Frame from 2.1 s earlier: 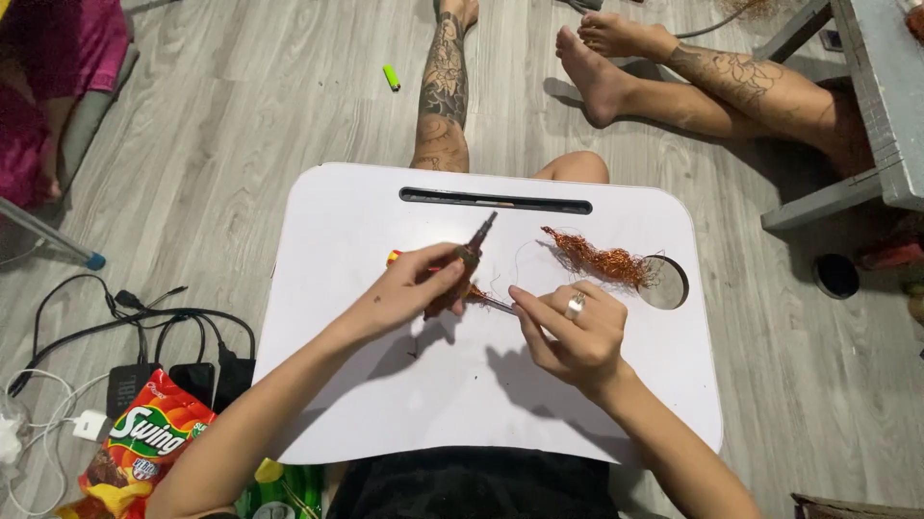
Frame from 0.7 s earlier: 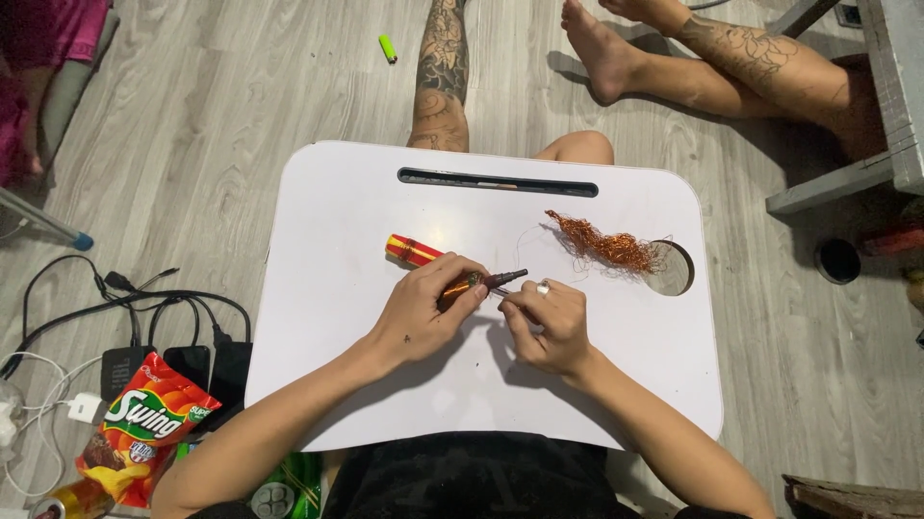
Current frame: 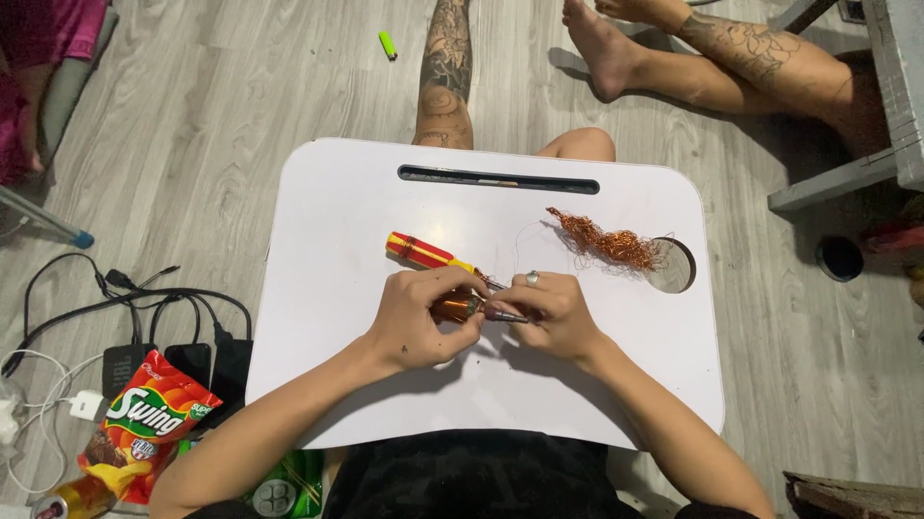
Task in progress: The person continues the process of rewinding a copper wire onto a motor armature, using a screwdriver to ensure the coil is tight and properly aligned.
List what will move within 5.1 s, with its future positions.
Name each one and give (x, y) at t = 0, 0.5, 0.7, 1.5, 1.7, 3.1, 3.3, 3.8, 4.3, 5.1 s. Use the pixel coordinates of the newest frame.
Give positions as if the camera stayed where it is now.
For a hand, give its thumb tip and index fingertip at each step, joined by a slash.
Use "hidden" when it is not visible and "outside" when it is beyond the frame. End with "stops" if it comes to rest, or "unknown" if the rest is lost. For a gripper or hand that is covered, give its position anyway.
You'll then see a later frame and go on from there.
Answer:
copper-wound motor armature: (468, 307) (466, 313) (465, 304) (465, 306) (463, 306) (466, 317) (467, 314) (477, 328) (456, 288) (476, 330)
left hand: (488, 316)/(488, 295) (483, 323)/(485, 294) (480, 308)/(477, 294) (481, 311)/(487, 295) (481, 308)/(485, 295) (487, 320)/(489, 307) (487, 320)/(488, 306) (492, 341)/(494, 299) (473, 290)/(474, 275) (493, 344)/(489, 298)
right hand: (495, 302)/(494, 308) (503, 309)/(501, 310) (496, 317)/(497, 322) (497, 303)/(487, 300) (503, 296)/(497, 294) (507, 293)/(495, 285) (500, 294)/(488, 289) (502, 293)/(503, 293) (482, 321)/(487, 331) (497, 303)/(498, 301)

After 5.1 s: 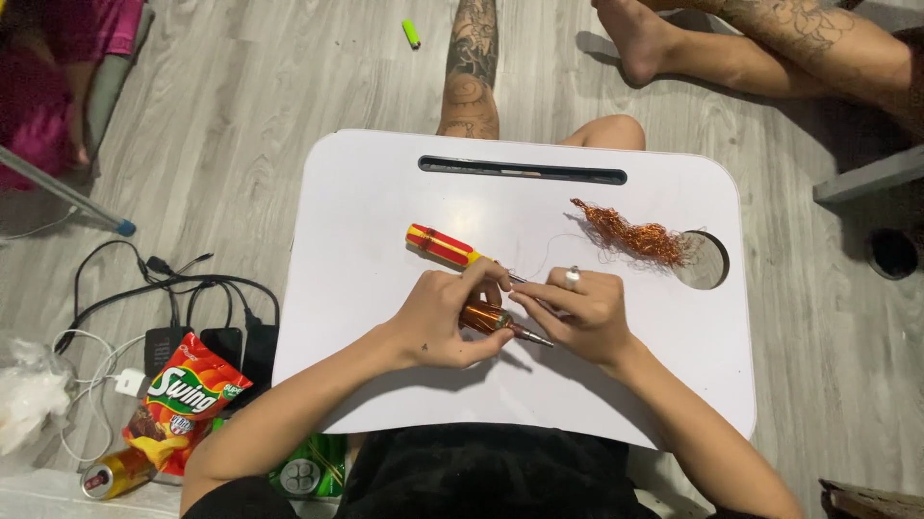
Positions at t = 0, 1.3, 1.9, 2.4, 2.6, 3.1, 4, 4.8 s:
copper-wound motor armature: (495, 320) (491, 315) (470, 275) (483, 317) (469, 294) (459, 275) (488, 329) (467, 270)
left hand: (513, 335)/(510, 289) (502, 326)/(505, 293) (491, 273)/(501, 265) (504, 329)/(499, 285) (491, 297)/(489, 287) (480, 274)/(489, 273) (503, 345)/(509, 290) (488, 276)/(489, 265)
right hand: (518, 293)/(519, 292) (518, 303)/(524, 304) (507, 312)/(490, 308) (515, 288)/(512, 280) (508, 307)/(512, 304) (498, 316)/(484, 312) (519, 276)/(519, 278) (517, 316)/(504, 320)

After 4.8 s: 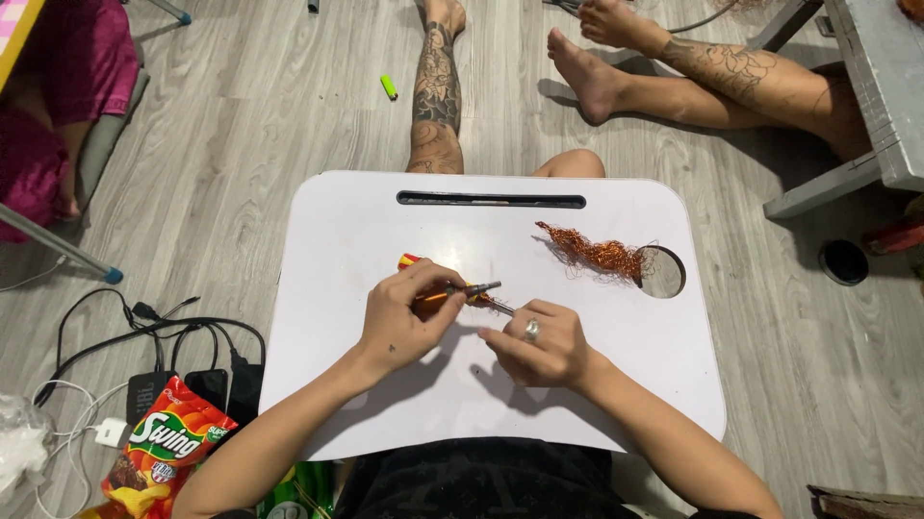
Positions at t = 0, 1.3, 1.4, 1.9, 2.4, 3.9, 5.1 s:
copper-wound motor armature: (446, 296) (465, 343) (466, 343) (447, 309) (459, 338) (462, 312) (475, 361)
left hand: (465, 300)/(466, 290) (483, 353)/(486, 319) (483, 359)/(488, 311) (466, 310)/(472, 303) (486, 352)/(492, 342) (463, 300)/(471, 305) (492, 379)/(482, 356)
right hand: (493, 335)/(482, 339) (499, 294)/(496, 293) (497, 297)/(496, 296) (473, 341)/(477, 342) (490, 316)/(479, 309) (486, 345)/(471, 331) (495, 329)/(514, 322)

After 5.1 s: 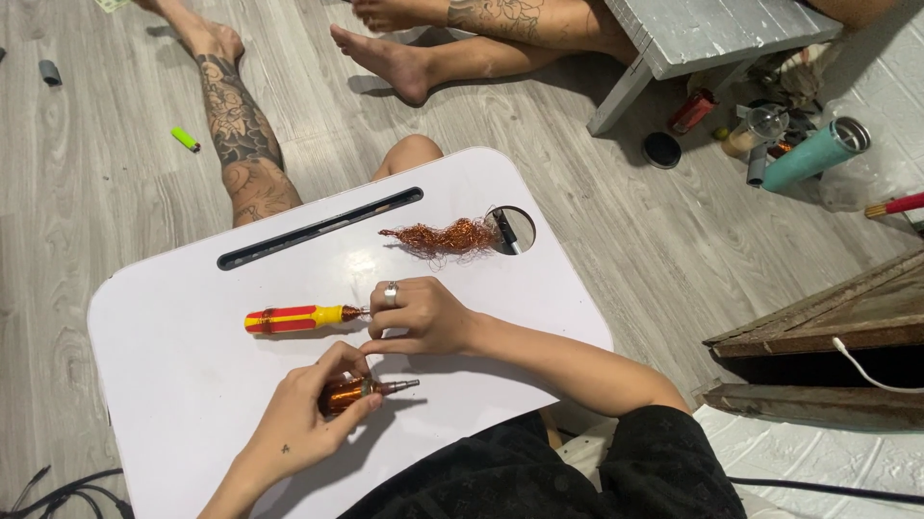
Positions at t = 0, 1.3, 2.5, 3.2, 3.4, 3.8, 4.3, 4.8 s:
copper-wound motor armature: (357, 391) (325, 376) (345, 416) (308, 424) (297, 411) (323, 420) (319, 371) (269, 335)
red and yellow screwdriver: (306, 317) (306, 317) (306, 317) (357, 372) (370, 398) (443, 387) stops
left hand: (381, 399)/(363, 383) (345, 371)/(344, 345) (367, 428)/(379, 408) (334, 438)/(341, 421) (316, 422)/(327, 402) (352, 436)/(353, 417) (347, 370)/(342, 360) (266, 325)/(267, 318)
right hand: (360, 352)/(379, 335) (353, 361)/(348, 357) (367, 377)/(393, 352) (399, 331)/(422, 331) (395, 298)/(401, 311) (365, 302)/(361, 301) (370, 301)/(367, 302) (368, 356)/(374, 360)

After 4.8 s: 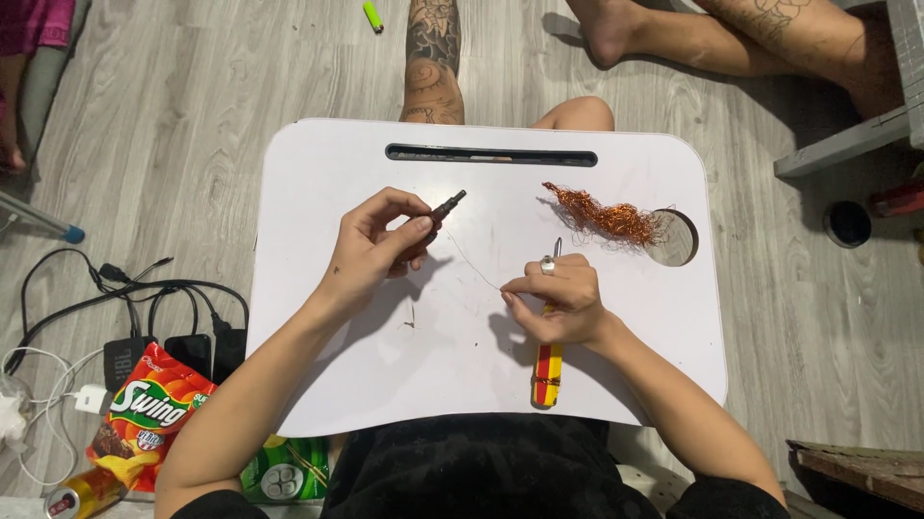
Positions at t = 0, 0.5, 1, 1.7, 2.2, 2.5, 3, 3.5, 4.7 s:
copper-wound motor armature: (424, 231) (420, 242) (437, 282) (463, 305) (437, 256) (437, 261) (473, 330) (458, 265) (463, 308)
left hand: (428, 221)/(428, 214) (425, 220)/(430, 219) (459, 291)/(462, 276) (482, 313)/(485, 305) (457, 261)/(462, 243) (454, 266)/(461, 250) (486, 353)/(504, 277) (479, 276)/(484, 257) (482, 327)/(476, 257)
right hand: (504, 292)/(506, 299) (506, 274)/(508, 279) (510, 252)/(512, 255) (508, 301)/(506, 297) (489, 310)/(494, 310) (494, 292)/(498, 294) (495, 289)/(494, 290) (491, 310)/(492, 306) (481, 280)/(510, 287)

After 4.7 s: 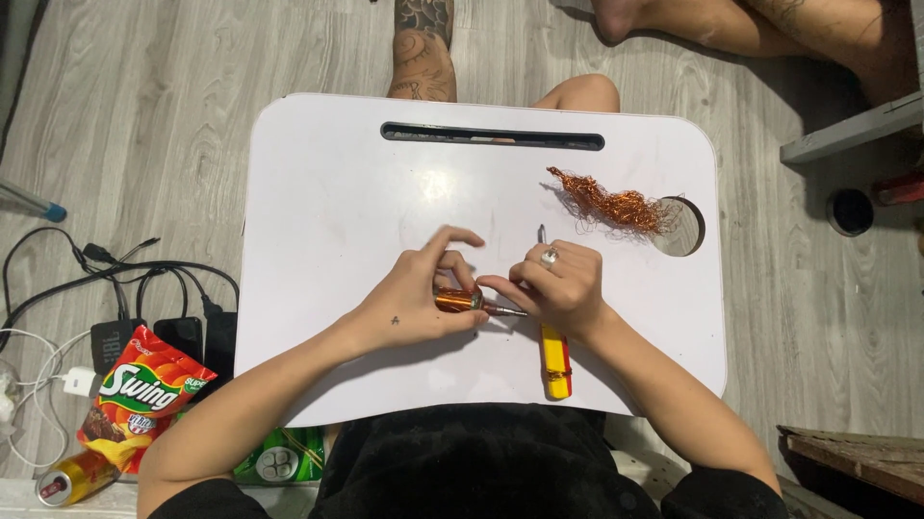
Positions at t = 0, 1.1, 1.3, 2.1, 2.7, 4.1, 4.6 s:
copper-wound motor armature: (466, 301) (446, 245) (447, 243) (463, 299) (458, 256) stops
left hand: (486, 322)/(481, 249) (452, 244)/(459, 235) (450, 241)/(457, 232) (483, 318)/(482, 259) (470, 260)/(478, 245) (471, 256)/(475, 243) (478, 278)/(481, 246)
right hand: (485, 273)/(516, 280) (502, 275)/(491, 278) (505, 260)/(498, 264) (492, 261)/(513, 272) (484, 283)/(478, 283) (487, 278)/(477, 277) (486, 277)/(489, 282)

